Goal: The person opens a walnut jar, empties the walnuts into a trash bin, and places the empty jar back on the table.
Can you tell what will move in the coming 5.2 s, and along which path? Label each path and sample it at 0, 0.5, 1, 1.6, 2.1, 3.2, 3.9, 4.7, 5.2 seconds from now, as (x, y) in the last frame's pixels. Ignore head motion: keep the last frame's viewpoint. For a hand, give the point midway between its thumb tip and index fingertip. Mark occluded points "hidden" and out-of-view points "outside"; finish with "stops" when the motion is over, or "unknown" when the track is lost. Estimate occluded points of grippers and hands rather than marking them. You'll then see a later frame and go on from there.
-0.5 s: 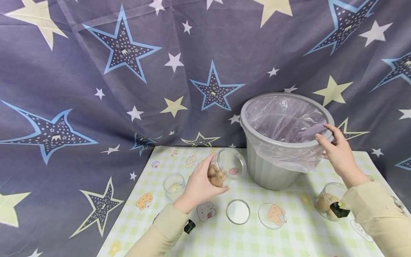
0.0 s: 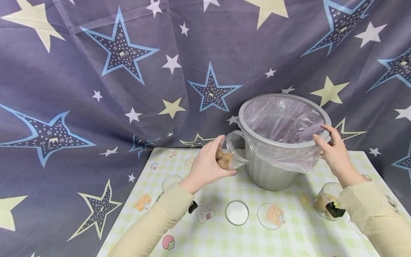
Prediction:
tall clear plastic jar: (232, 151) (238, 128) (240, 120) (236, 118) (236, 116) (239, 114) (242, 113) (239, 114) (237, 118)
bunch of walnuts: (224, 158) (229, 137) (229, 129) hidden hidden (254, 123) (261, 128) hidden hidden
left hand: (225, 152) (229, 131) (230, 122) (235, 118) (237, 118) (241, 113) (244, 109) (239, 113) (232, 118)

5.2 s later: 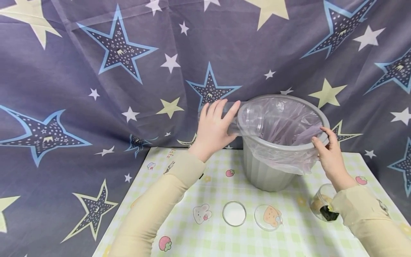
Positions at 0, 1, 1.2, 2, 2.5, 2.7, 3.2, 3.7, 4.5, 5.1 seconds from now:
tall clear plastic jar: (236, 119) (226, 151) (220, 152) (204, 170) (197, 176) stops
left hand: (232, 119) (219, 153) (214, 155) (197, 168) (192, 170) stops

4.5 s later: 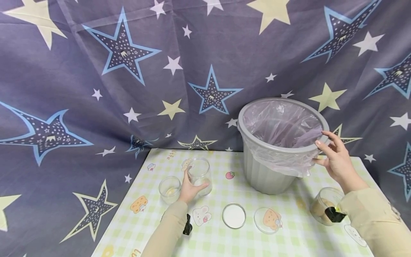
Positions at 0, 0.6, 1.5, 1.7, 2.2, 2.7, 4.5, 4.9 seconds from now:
left hand: (193, 173) (193, 174) (193, 174) (192, 172) (188, 168) (183, 167) (207, 186) (216, 187)

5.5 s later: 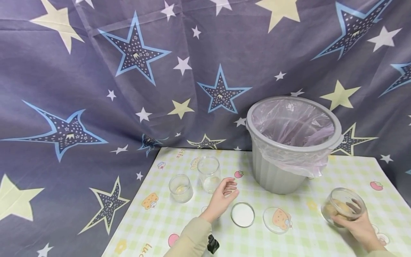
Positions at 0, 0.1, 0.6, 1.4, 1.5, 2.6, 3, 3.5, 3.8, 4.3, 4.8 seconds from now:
clear jar with walnuts: (342, 207) (341, 207) (323, 205) (308, 202) (305, 201) (266, 206) (258, 208) (255, 210) (255, 212) (252, 208) (253, 206)
clear plastic jar lid: (347, 203) (346, 203) (326, 200) (306, 198) (302, 198) (260, 204) (251, 206) (248, 207) (247, 208) (243, 205) (243, 201)
left hand: (232, 184) (233, 184) (235, 187) (231, 184) (231, 184) (251, 202) (252, 211) (254, 211) (252, 209) (249, 199) (249, 203)
right hand: (335, 203) (333, 203) (319, 202) (302, 201) (299, 201) (263, 206) (254, 207) (248, 209) (247, 211) (245, 205) (248, 205)

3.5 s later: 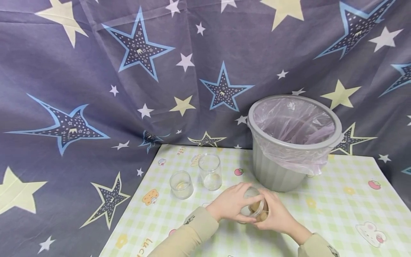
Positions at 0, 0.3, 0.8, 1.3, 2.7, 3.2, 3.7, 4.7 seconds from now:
clear plastic jar lid: (252, 201) (250, 203) (247, 199) (247, 197) (244, 201) (244, 204) stops
left hand: (255, 208) (253, 206) (250, 196) (250, 199) (243, 194) (241, 209) (242, 205) (246, 203)

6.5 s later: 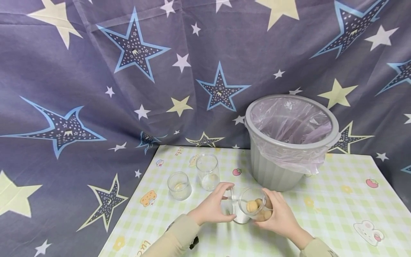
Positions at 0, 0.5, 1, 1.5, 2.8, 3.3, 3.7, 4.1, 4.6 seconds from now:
clear jar with walnuts: (256, 205) (266, 201) (279, 198) (282, 198) stops
clear plastic jar lid: (230, 202) (223, 203) (218, 207) (216, 211) stops
left hand: (230, 199) (223, 201) (218, 204) (215, 206) (210, 209) (209, 210) (209, 211) (211, 206) (214, 198)
right hand: (252, 204) (260, 202) (271, 199) (274, 199) stops

